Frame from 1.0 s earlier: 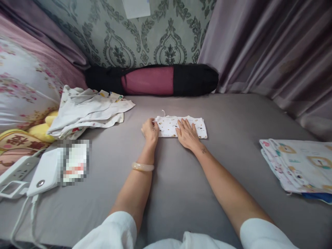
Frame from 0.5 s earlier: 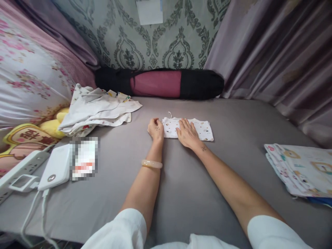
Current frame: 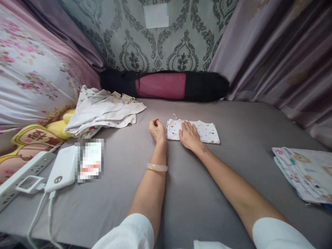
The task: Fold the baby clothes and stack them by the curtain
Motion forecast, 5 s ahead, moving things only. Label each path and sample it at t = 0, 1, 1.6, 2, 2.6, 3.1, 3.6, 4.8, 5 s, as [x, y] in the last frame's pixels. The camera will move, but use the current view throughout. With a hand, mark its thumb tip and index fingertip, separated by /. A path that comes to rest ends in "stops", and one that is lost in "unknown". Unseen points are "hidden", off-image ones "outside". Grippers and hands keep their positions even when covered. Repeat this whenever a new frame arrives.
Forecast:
white baby garment with small colorful print: [192, 131] [192, 131] [192, 131] [192, 131] [192, 131] [192, 131] [192, 131] [194, 126] [197, 120]
left hand: [157, 122]/[159, 119] [157, 122]/[159, 119] [156, 121]/[158, 118] [169, 120]/[169, 115] [177, 125]/[178, 120] [185, 128]/[182, 123] [176, 122]/[178, 123] unknown
right hand: [180, 130]/[182, 123] [168, 130]/[171, 122] [166, 128]/[168, 121] [175, 125]/[177, 118] [184, 126]/[185, 120] [190, 128]/[191, 123] [205, 125]/[203, 126] [216, 121]/[212, 118] [223, 117]/[218, 114]

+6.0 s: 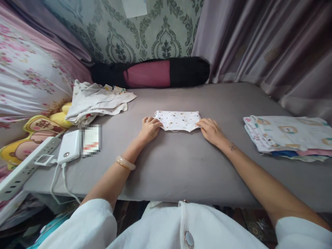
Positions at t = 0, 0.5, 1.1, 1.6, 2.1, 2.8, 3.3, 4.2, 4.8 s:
left hand: [158, 127]/[163, 126] [172, 116]/[174, 110] [175, 119]/[176, 114] [175, 119]/[174, 114] [174, 119]/[169, 113] [170, 118]/[167, 113] [166, 118]/[164, 113] [156, 109]/[156, 108] [148, 106]/[152, 109]
right hand: [203, 128]/[196, 126] [184, 117]/[181, 111] [178, 120]/[176, 114] [179, 120]/[179, 114] [181, 120]/[183, 113] [184, 119]/[188, 113] [190, 118]/[194, 113] [190, 116]/[195, 108] [185, 118]/[188, 112]

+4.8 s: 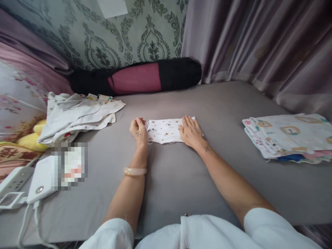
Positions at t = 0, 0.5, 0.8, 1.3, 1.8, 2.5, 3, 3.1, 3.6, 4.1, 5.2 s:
left hand: [137, 118]/[143, 120] [136, 118]/[142, 120] [135, 119]/[141, 120] [134, 119]/[140, 120] [132, 119]/[138, 120] [129, 119]/[135, 120] [123, 119]/[131, 120] [122, 119]/[130, 120] [125, 120]/[131, 120] [126, 119]/[133, 120] [151, 120]/[154, 118]
right hand: [180, 126]/[183, 118] [176, 128]/[179, 120] [169, 126]/[171, 119] [165, 127]/[167, 120] [158, 129]/[162, 120] [147, 129]/[153, 121] [142, 127]/[149, 120] [142, 128]/[148, 120] [143, 127]/[149, 120] [148, 130]/[152, 121] [162, 126]/[167, 119]

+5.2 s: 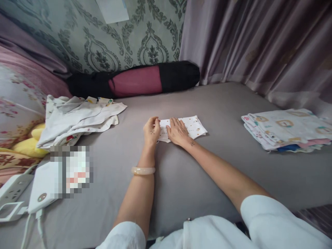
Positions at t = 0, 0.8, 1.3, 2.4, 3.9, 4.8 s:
left hand: [157, 120]/[159, 118] [172, 128]/[172, 123] [173, 128]/[172, 122] [170, 127]/[165, 120] [154, 125]/[151, 127] [161, 126]/[153, 129]
right hand: [167, 126]/[170, 118] [175, 127]/[176, 120] [179, 126]/[181, 118] [187, 122]/[193, 116] [203, 117]/[201, 123] [197, 124]/[196, 125]

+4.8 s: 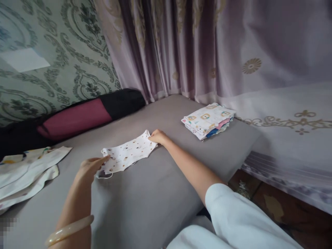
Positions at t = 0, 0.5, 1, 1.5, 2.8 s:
white baby garment with small colorful print: [128, 153] [148, 139] [186, 118] [212, 108] [206, 117]
left hand: [112, 156]/[104, 162] [130, 138]/[126, 143] [172, 120]/[170, 124] [198, 113]/[197, 118] [195, 120]/[193, 127]
right hand: [150, 139]/[150, 140] [170, 125]/[169, 127] [204, 103]/[205, 107] [228, 91]/[225, 94] [217, 102]/[216, 104]

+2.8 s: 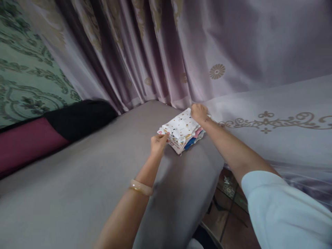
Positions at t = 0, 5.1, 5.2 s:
white baby garment with small colorful print: [182, 126] [101, 181] [101, 181]
left hand: [170, 132]/[169, 139] outside outside
right hand: [191, 108]/[191, 110] [128, 167]/[130, 162] [113, 171]/[114, 165]

